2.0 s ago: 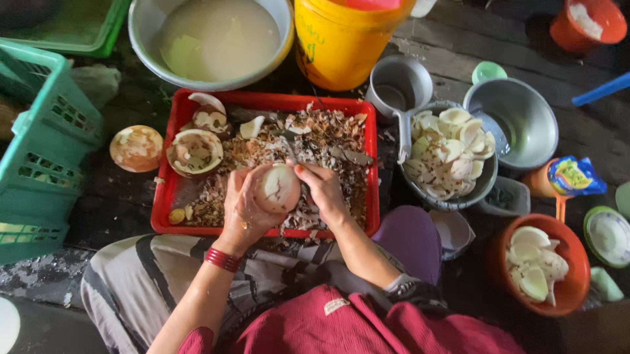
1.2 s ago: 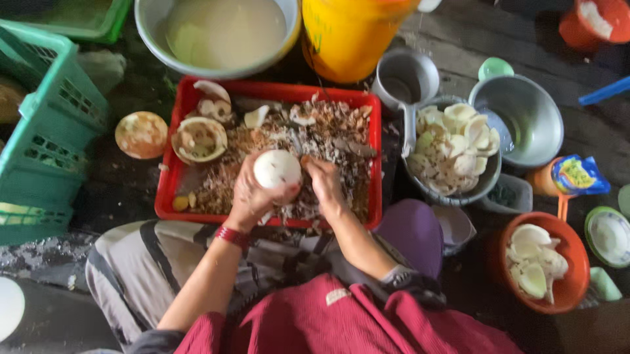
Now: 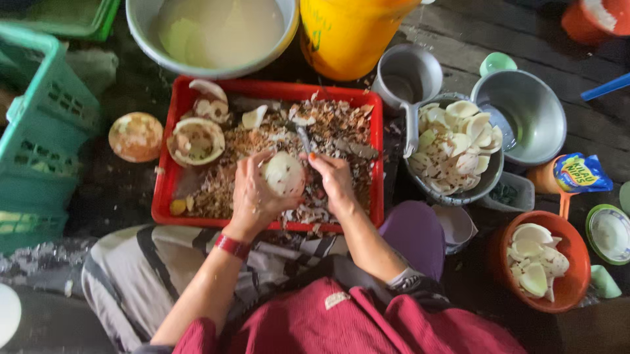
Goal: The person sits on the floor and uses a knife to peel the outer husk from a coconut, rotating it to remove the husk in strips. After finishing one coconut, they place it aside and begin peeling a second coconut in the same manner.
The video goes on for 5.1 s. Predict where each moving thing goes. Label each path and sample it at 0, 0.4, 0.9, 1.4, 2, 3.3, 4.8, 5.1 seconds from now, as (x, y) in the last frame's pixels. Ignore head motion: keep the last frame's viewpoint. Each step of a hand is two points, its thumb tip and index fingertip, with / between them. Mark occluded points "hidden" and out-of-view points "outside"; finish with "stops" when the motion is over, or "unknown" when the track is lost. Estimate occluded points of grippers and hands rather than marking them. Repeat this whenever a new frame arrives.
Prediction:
white peeled coconut: (283, 175) (283, 175) (282, 177) (286, 176) (286, 176) (288, 173) (240, 143) (251, 146)
small dark peeling knife: (305, 144) (297, 147) (291, 142) (285, 137) (280, 137) (286, 144) (303, 151) (307, 150)
left hand: (298, 201)/(269, 153) (301, 201)/(269, 148) (300, 199)/(273, 153) (298, 196)/(277, 153) (297, 181)/(278, 148) (302, 189)/(278, 148) (216, 151)/(243, 129) (203, 142)/(256, 128)
right hand: (312, 157)/(305, 154) (307, 161)/(301, 161) (290, 157)/(288, 156) (288, 149)/(292, 152) (287, 157)/(292, 152) (300, 153)/(292, 151) (330, 178)/(328, 157) (323, 162)/(316, 162)

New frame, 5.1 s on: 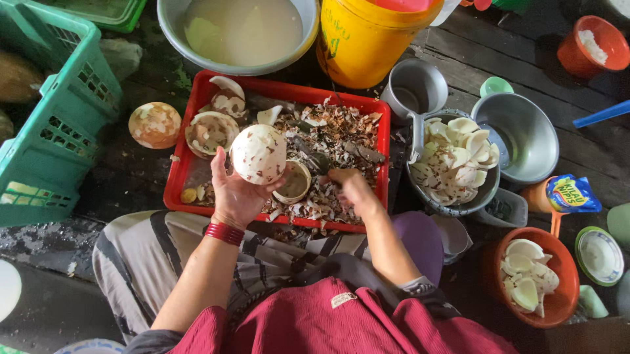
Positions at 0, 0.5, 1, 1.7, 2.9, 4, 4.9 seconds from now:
white peeled coconut: (259, 154) (260, 161) (267, 158) (268, 150) (270, 163) outside outside
large knife with wooden handle: (349, 147) (341, 146) (337, 132) (284, 143) (282, 166) (285, 112) (281, 127)
left hand: (214, 148)/(265, 138) (228, 154)/(261, 143) (238, 165)/(257, 141) (257, 162)/(254, 133) (245, 148)/(268, 143) outside outside
right hand: (326, 175)/(319, 174) (358, 152)/(352, 135) (348, 165)/(358, 152) (307, 192)/(312, 178) (298, 192)/(300, 180) (326, 139)/(322, 139) (320, 152)/(320, 151)

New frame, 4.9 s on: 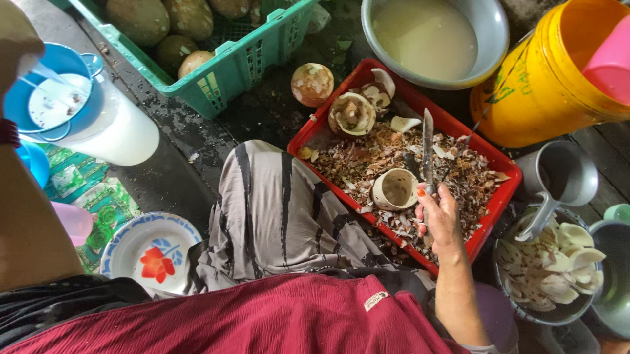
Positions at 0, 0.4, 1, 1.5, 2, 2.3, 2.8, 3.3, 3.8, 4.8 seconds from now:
white peeled coconut: (10, 34) (27, 52) (345, 122) (392, 158) (378, 168) (391, 164) (398, 195) (397, 216) (392, 192) (355, 212)
large knife with wooden handle: (428, 162) (425, 170) (427, 155) (414, 167) (404, 176) (417, 175) (435, 190) (456, 209) stops
left hand: outside outside/(43, 11) (310, 108)/(347, 101) (375, 145)/(397, 141) (366, 158)/(382, 151) (373, 156)/(392, 154) (393, 198)/(397, 168) (375, 206)/(392, 188) (371, 182)/(385, 157) (363, 219)/(383, 202)
right hand: (420, 191)/(419, 189) (416, 200)/(416, 198) (395, 208)/(388, 198) (431, 235)/(426, 225) (394, 208)/(399, 208) (399, 210)/(404, 212) (408, 222)/(420, 178) (436, 237)/(434, 203) (403, 216)/(419, 193) (403, 248)/(395, 223)

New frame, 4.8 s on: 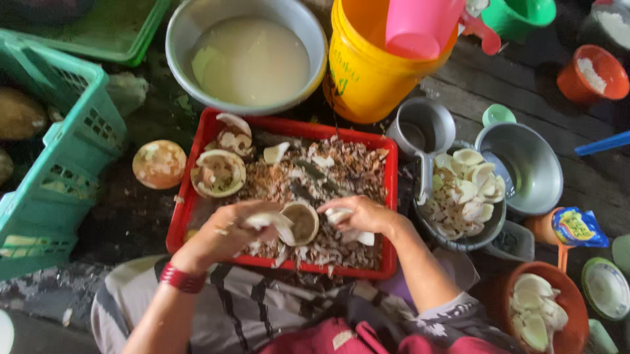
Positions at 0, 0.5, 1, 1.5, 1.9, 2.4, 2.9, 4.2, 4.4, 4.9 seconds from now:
white peeled coconut: (273, 223) (247, 105) (250, 94) (273, 123) (331, 217) (412, 261) (455, 219) hidden hidden hidden
large knife with wooden handle: (330, 187) (330, 187) (330, 187) (330, 187) (330, 187) (330, 187) (330, 187) (330, 187) (323, 168) (325, 174)
left hand: (274, 229)/(283, 203) (249, 95)/(239, 89) (244, 96)/(235, 80) (250, 129)/(236, 102) (322, 247)/(314, 189) (326, 253)/(345, 210) (271, 231)/(264, 196) (273, 191)/(268, 169) (247, 180)/(244, 160) (195, 153)/(135, 125)
right hand: (337, 226)/(320, 209) (279, 94)/(277, 71) (273, 102)/(269, 86) (302, 116)/(304, 102) (335, 221)/(334, 189) (424, 273)/(411, 237) (413, 233)/(457, 224) (351, 192)/(344, 184) (364, 178)/(355, 165) (358, 193)/(358, 178)

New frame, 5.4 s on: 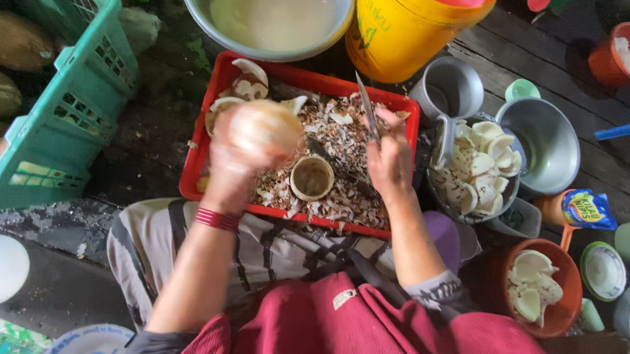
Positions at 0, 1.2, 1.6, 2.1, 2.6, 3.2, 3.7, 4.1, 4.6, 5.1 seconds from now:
large knife with wooden handle: (372, 120) (336, 197) (347, 177) (357, 178) (356, 173) (342, 190) (356, 167) (336, 193) (344, 155) (337, 186)
brown-skinned coconut with white patches: (264, 134) (316, 167) (314, 173) (313, 170) (316, 171) (313, 170) (320, 171) (315, 164) (321, 169) (315, 162)
left hand: (280, 155)/(251, 103) (323, 195)/(305, 142) (324, 199)/(305, 142) (315, 200)/(295, 140) (314, 196)/(300, 141) (320, 200)/(300, 141) (322, 193)/(306, 139) (322, 192)/(301, 137) (321, 191)/(310, 140) (322, 189)/(297, 135)
right hand: (373, 139)/(369, 122) (313, 193)/(335, 145) (331, 177)/(341, 145) (340, 175)/(334, 160) (333, 182)/(339, 150) (321, 195)/(328, 150) (328, 160)/(333, 141) (313, 192)/(335, 148) (332, 157)/(345, 146) (314, 178)/(336, 144)

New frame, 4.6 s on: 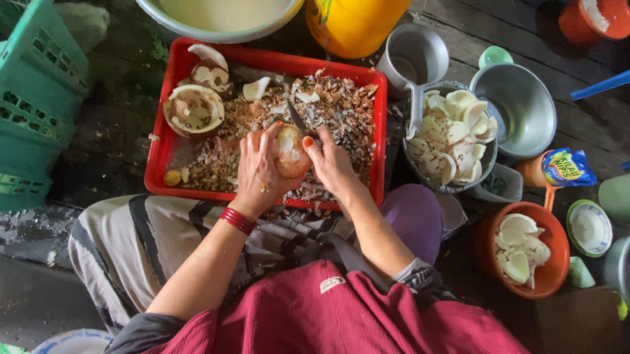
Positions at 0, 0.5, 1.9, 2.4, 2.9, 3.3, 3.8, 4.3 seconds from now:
large knife with wooden handle: (302, 128) (290, 155) (322, 164) (291, 163) (296, 160) (295, 162) (308, 129) (296, 137)
left hand: (299, 177)/(280, 124) (300, 174)/(267, 121) (290, 180)/(262, 114) (297, 167)/(265, 119) (303, 174)/(264, 123) stops
right hand: (306, 141)/(320, 130) (289, 163)/(308, 126) (314, 144)/(309, 124) (285, 175)/(309, 134) (291, 172)/(309, 129) (290, 171)/(310, 129) (304, 143)/(307, 139) (296, 153)/(312, 131)

